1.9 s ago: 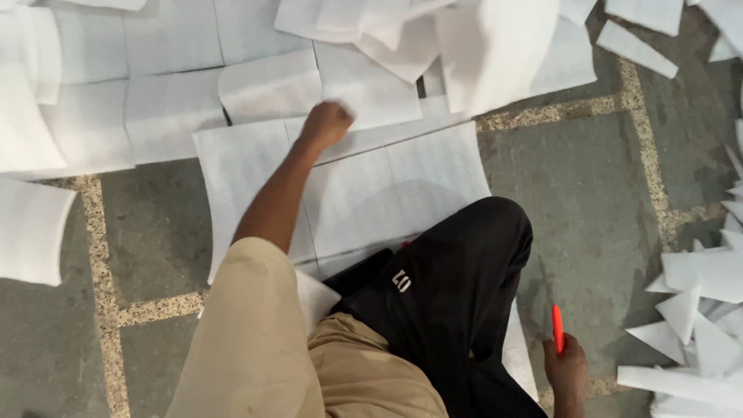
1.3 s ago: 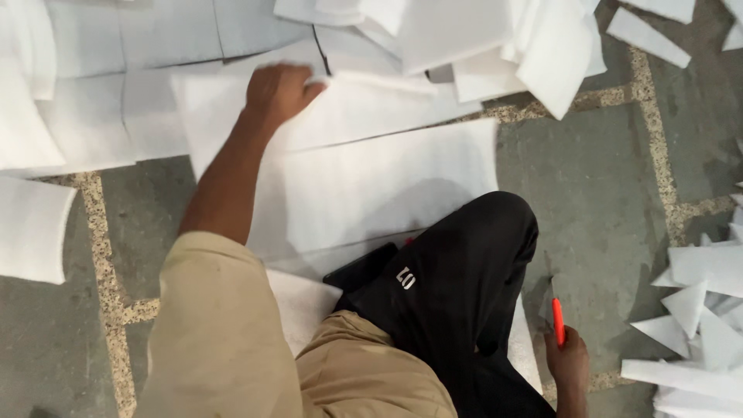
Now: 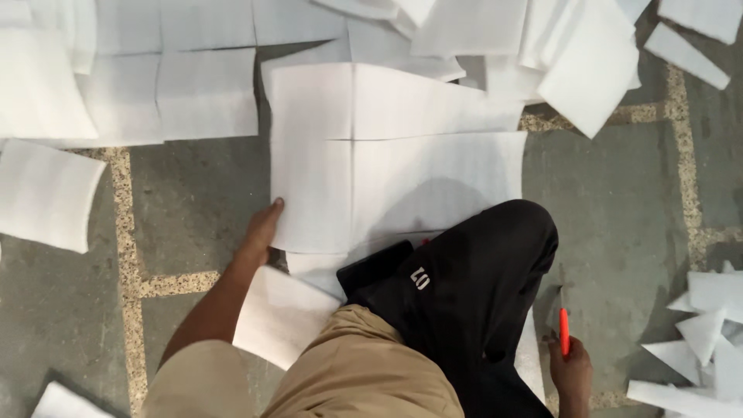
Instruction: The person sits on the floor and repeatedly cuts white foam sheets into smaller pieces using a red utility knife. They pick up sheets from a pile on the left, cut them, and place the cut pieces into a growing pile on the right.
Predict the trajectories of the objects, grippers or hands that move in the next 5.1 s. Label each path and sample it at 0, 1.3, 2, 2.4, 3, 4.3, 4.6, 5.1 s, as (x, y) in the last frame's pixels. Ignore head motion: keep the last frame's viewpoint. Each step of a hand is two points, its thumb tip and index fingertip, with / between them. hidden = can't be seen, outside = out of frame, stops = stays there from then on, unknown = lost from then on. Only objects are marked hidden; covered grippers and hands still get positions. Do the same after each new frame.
red utility knife: (564, 330) (564, 334) (574, 327) (570, 332) (570, 330) hidden outside (581, 317)
long white foam strip: (401, 102) (395, 103) (377, 63) (295, 27) (69, 179) hidden hidden hidden
white foam sheet: (311, 163) (300, 160) (300, 160) (300, 160) (292, 168) (688, 329) (675, 343) (605, 319)
left hand: (278, 198)/(277, 201) (435, 73)/(422, 52) (375, 30)/(368, 26) (321, 7)/outside (318, 109)/(303, 87) (676, 173)/(647, 159) (656, 240)/(650, 220) (544, 290)/(573, 278)
right hand: (550, 339)/(564, 337) (555, 342)/(565, 338) (563, 333)/(575, 328) (559, 337)/(570, 332) (556, 326)/(570, 322) outside/(694, 413) outside (559, 329)/(591, 322)

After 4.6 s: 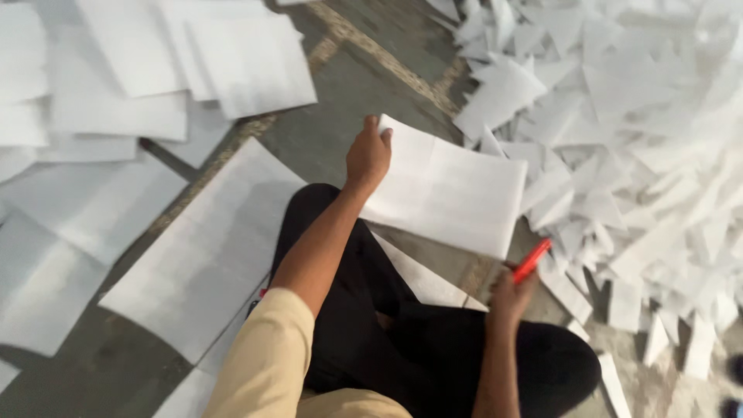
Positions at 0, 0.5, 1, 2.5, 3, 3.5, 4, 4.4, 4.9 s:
red utility knife: (532, 261) (415, 214) (408, 194) (445, 119) (461, 261) (450, 241) (454, 245) (427, 233) (407, 190)
white foam sheet: (447, 188) (425, 198) (427, 190) (326, 50) (203, 75) stops
small white foam rectangle: hidden hidden hidden (402, 182) (397, 199) (401, 201) (411, 191) (394, 200) (392, 201)
left hand: (387, 129)/(373, 119) (384, 218)/(392, 191) (384, 215)/(394, 181) (404, 202)/(411, 185) (371, 194)/(375, 174) (392, 203)/(399, 185) (393, 216)/(402, 202) (386, 208)/(396, 181) (389, 212)/(397, 177)
right hand: (504, 270)/(518, 260) (411, 237)/(423, 211) (405, 216)/(412, 191) (428, 140)/(432, 133) (446, 268)/(459, 252) (437, 252)/(439, 244) (441, 253)/(443, 246) (417, 251)/(432, 235) (401, 216)/(412, 187)

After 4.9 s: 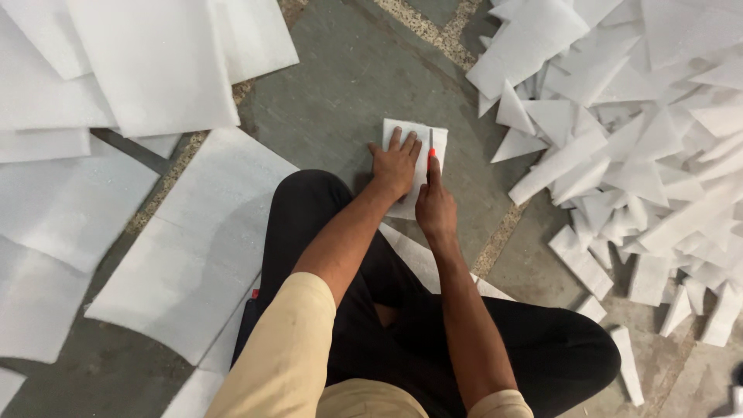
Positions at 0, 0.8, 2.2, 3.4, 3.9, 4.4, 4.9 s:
red utility knife: (432, 158) (429, 173) (569, 231) (425, 164) (425, 217) (416, 157) (416, 226)
small white foam rectangle: (413, 168) (412, 170) (424, 153) (424, 160) (430, 149) (429, 140) (428, 143)
left hand: (409, 180)/(419, 139) (399, 201)/(416, 141) (411, 164)/(409, 148) (404, 164)/(411, 141) (400, 160)/(407, 143) (398, 157)/(401, 144) (397, 157)/(399, 143)
right hand: (425, 188)/(437, 155) (429, 196)/(433, 166) (545, 228)/(556, 219) (419, 187)/(429, 157) (422, 245)/(433, 215) (412, 184)/(420, 153) (419, 249)/(422, 217)

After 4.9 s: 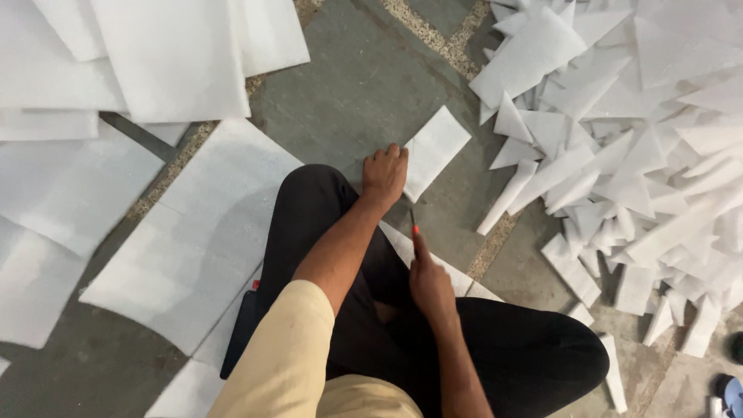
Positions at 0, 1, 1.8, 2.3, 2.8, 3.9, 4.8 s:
red utility knife: (416, 233) (434, 174) (456, 238) (478, 217) (483, 225) (559, 233) (511, 235)
white foam sheet: (171, 56) (171, 56) (171, 56) (171, 56) (171, 56) (171, 56) (468, 221)
small white foam rectangle: (430, 153) (447, 187) (445, 194) (438, 215) (447, 215) hidden hidden
left hand: (398, 165)/(401, 153) (413, 167)/(415, 163) (414, 176)/(420, 156) (430, 203)/(427, 176) (438, 211)/(445, 195) (287, 96)/(223, 44) (441, 205)/(416, 164)
right hand: (417, 256)/(421, 224) (427, 199)/(440, 172) (445, 259)/(453, 247) (457, 222)/(455, 226) (462, 223)/(468, 223) (554, 217)/(546, 215) (489, 240)/(495, 229)

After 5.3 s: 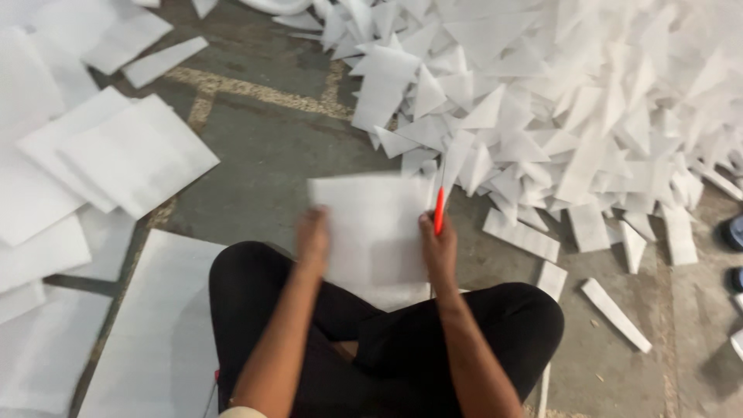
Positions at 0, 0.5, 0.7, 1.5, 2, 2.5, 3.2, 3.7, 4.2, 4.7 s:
red utility knife: (439, 212) (453, 202) (505, 190) (521, 255) (516, 250) (512, 249) (513, 254) (534, 270) (536, 261) (539, 252)
white foam sheet: (371, 230) (294, 163) stops
heap of white foam scraps: (546, 104) (546, 104) (546, 104) (555, 72) (546, 94) (565, 69) (557, 97) (552, 109) (598, 44) (425, 87)
left hand: (323, 207)/(328, 209) (339, 164)/(304, 138) (382, 148)/(347, 112) (421, 106)/(379, 91) (523, 36)/(512, 18) (495, 105)/(492, 69) (537, 101)/(529, 85) (366, 22)/(344, 7) (504, 8)/outside (483, 110)/(483, 75)
right hand: (426, 216)/(424, 216) (462, 216)/(472, 207) (502, 204)/(515, 196) (513, 256)/(532, 263) (507, 255)/(528, 260) (504, 254)/(523, 257) (504, 256)/(523, 261) (522, 265)/(537, 270) unknown

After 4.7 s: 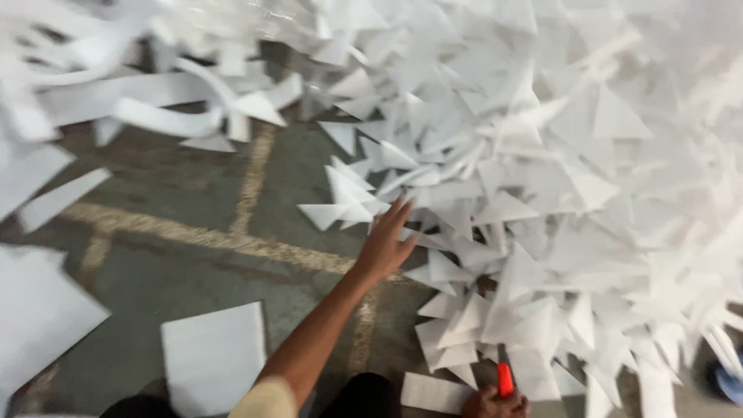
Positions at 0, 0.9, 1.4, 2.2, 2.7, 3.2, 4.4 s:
red utility knife: (505, 379) (410, 366) (353, 358) (314, 356) (262, 298) (252, 285) (264, 310)
white foam sheet: (215, 360) (261, 357) (245, 338) (243, 342) (246, 347) (245, 346) (231, 350)
left hand: (419, 237)/(414, 199) (285, 358)/(279, 326) (284, 343)/(272, 313) (268, 347)/(261, 305) (269, 326)/(268, 298) (271, 323)/(270, 296) (260, 334)/(252, 301)
right hand: (504, 378)/(524, 383) (332, 278)/(341, 262) (348, 380)/(350, 362) (319, 381)/(320, 346) (273, 323)/(262, 292) (262, 305)/(251, 277) (273, 332)/(263, 303)

